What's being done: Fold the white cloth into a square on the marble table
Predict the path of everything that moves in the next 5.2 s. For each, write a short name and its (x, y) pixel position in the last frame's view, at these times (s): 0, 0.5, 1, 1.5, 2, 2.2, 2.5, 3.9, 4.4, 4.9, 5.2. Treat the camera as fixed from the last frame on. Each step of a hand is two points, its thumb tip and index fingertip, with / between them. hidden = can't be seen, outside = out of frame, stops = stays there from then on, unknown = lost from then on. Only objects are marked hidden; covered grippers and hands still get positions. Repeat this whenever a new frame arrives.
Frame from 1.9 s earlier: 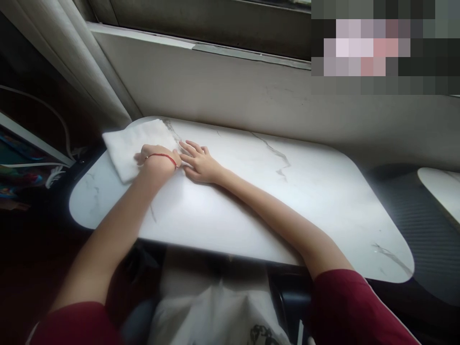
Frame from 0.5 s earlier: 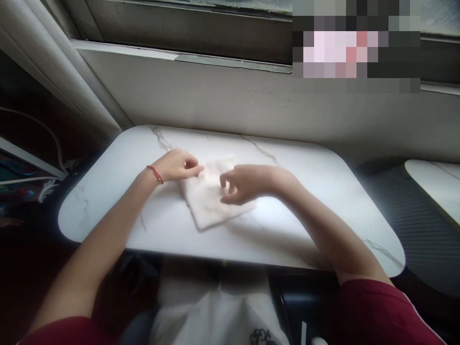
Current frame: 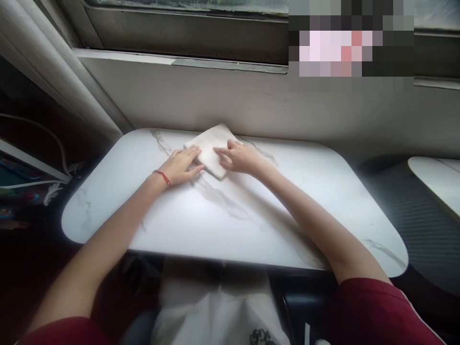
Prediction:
folded white cloth: (213, 150) (215, 153) (230, 230) (224, 230) (220, 230) (234, 190) (235, 165) (239, 199) (240, 200) (240, 199) (235, 156)
left hand: (203, 166)/(203, 152) (200, 163)/(202, 155) (220, 196)/(212, 200) (219, 192)/(210, 198) (221, 187)/(211, 194) (219, 178)/(223, 175) (216, 174)/(220, 162) unknown
right hand: (221, 161)/(215, 149) (225, 164)/(219, 159) (216, 241)/(222, 228) (205, 241)/(217, 223) (197, 236)/(210, 220) (214, 200)/(222, 186) (225, 176)/(229, 159) (234, 210)/(235, 196) (230, 216)/(233, 194) (234, 210)/(234, 186) (232, 166)/(232, 151)

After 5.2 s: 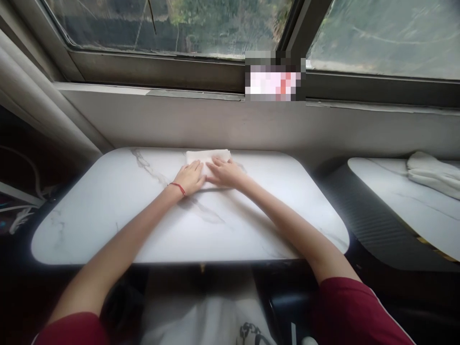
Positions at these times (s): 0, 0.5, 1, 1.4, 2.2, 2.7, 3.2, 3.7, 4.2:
folded white cloth: (209, 169) (218, 206) (224, 220) (216, 171) (217, 219) (222, 222) (240, 182) (268, 166) (293, 195)
left hand: (204, 176)/(204, 167) (207, 191)/(205, 191) (217, 199)/(212, 200) (209, 181)/(211, 173) (213, 190)/(212, 195) (215, 185)/(216, 191) (236, 186)/(234, 181) (272, 175)/(268, 163) (290, 207)/(291, 189)
right hand: (206, 178)/(207, 165) (214, 198)/(216, 195) (219, 215)/(218, 204) (224, 170)/(218, 166) (220, 206)/(222, 214) (211, 197)/(219, 197) (244, 188)/(241, 174) (268, 173)/(270, 162) (299, 198)/(293, 198)

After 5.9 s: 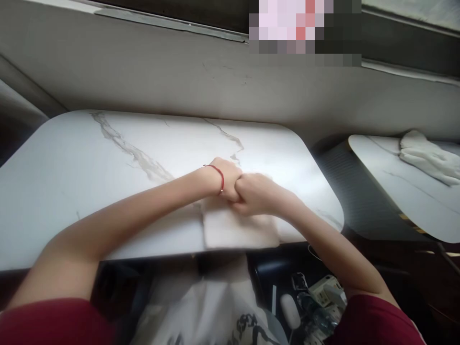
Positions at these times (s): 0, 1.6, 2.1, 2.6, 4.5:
folded white cloth: (240, 213) (192, 138) (165, 205) (161, 201) (95, 144)
right hand: (238, 200)/(244, 204) (177, 127)/(174, 124) unknown

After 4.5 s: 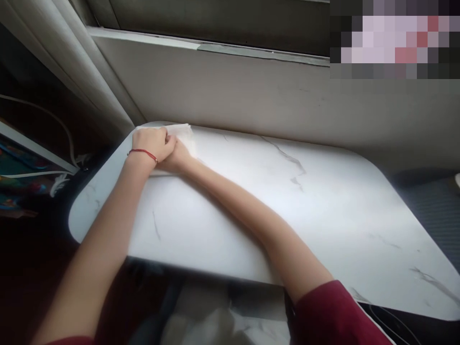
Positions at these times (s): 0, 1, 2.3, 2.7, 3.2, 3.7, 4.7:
folded white cloth: (168, 149) (195, 151) (224, 180) (252, 226) (263, 214) (311, 164) (368, 193)
left hand: (176, 140)/(170, 142) (195, 143)/(194, 141) (216, 158)/(206, 166) (249, 201)/(230, 200) (259, 192)/(243, 194) (313, 146)/(300, 149) (372, 158)/(351, 172)
right hand: (157, 158)/(155, 141) (178, 160)/(177, 143) (209, 187)/(203, 169) (235, 229)/(228, 203) (255, 221)/(240, 202) (303, 165)/(294, 154) (362, 176)/(352, 172)

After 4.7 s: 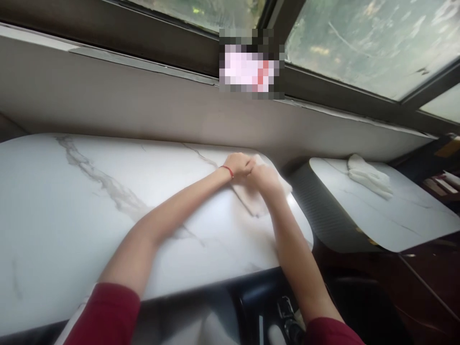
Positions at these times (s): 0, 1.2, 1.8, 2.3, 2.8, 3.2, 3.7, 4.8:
folded white cloth: (260, 186) (227, 190) (233, 230) (194, 168) (169, 217) (158, 247) (158, 216) (44, 188)
right hand: (253, 174)/(251, 172) (219, 181)/(219, 185) (201, 199)/(207, 199) (196, 188)/(193, 173) (182, 213)/(174, 207) (172, 238)/(166, 238) (179, 220)/(161, 206) (75, 206)/(76, 198)

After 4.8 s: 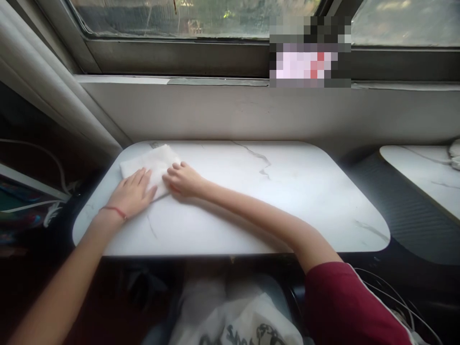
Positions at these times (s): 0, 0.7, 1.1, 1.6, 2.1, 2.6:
folded white cloth: (152, 173) (153, 209) (211, 160) (254, 197) (346, 218) (333, 185)
left hand: (155, 187)/(152, 173) (149, 202)/(147, 188) (208, 157)/(208, 149) (252, 196)/(253, 179) (337, 207)/(337, 198) (329, 155)/(331, 159)
right hand: (169, 185)/(167, 181) (151, 210)/(146, 207) (207, 164)/(202, 159) (250, 201)/(239, 188) (329, 210)/(324, 201) (325, 164)/(321, 156)

